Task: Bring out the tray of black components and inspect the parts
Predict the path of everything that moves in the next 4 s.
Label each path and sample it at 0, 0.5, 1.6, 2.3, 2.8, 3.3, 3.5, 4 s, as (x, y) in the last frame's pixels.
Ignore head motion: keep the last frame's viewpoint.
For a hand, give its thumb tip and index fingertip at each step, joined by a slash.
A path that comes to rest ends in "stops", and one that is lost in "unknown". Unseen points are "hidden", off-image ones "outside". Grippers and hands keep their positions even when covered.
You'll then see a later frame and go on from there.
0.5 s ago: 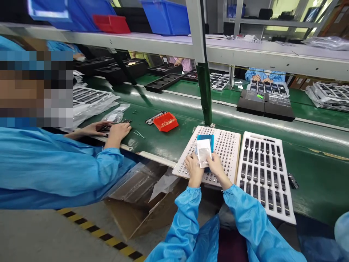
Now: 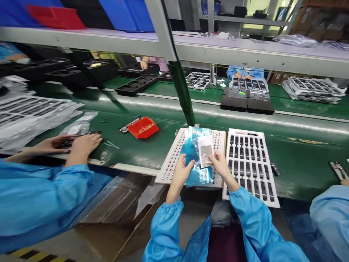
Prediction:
small clear bag with white insert: (206, 151) (255, 158) (276, 166) (337, 41) hidden hidden hidden hidden
large blue film sheet: (197, 156) (252, 161) stops
small blue film scrap: hidden (186, 149) (200, 138) (237, 152) stops
white tray of tiny parts with cardboard cover: (191, 157) (191, 157) (191, 157) (197, 156) (190, 162) (174, 177) (177, 182) (176, 183)
left hand: (196, 159)/(194, 155) (222, 156)/(221, 148) (204, 143)/(200, 145) (177, 164)/(164, 163) (158, 176)/(156, 175) (143, 211)/(140, 210) (144, 218)/(144, 215) (137, 219)/(133, 209)
right hand: (209, 153)/(210, 157) (258, 160)/(260, 163) (276, 174)/(275, 175) outside (224, 172)/(224, 171) (212, 187)/(216, 179) (215, 185)/(221, 178) (218, 187)/(222, 177)

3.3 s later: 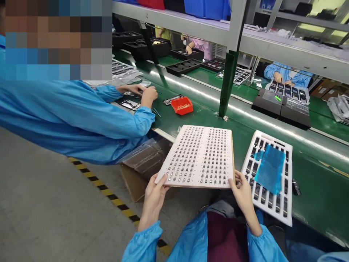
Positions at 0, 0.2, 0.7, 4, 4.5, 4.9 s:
white tray of tiny parts with cardboard cover: (200, 156) (201, 161) (201, 161) (34, 245) (213, 193) (298, 177)
left hand: (168, 174)/(164, 172) (169, 180)/(167, 177) (165, 178)/(161, 169) outside unknown

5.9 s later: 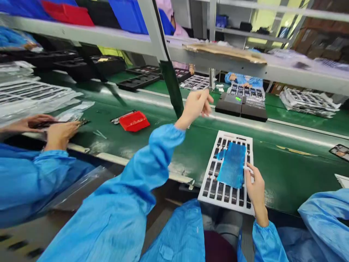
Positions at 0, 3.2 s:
left hand: (203, 93)/(209, 105) (182, 201)/(181, 192)
right hand: (247, 170)/(246, 164) (259, 180)/(262, 175)

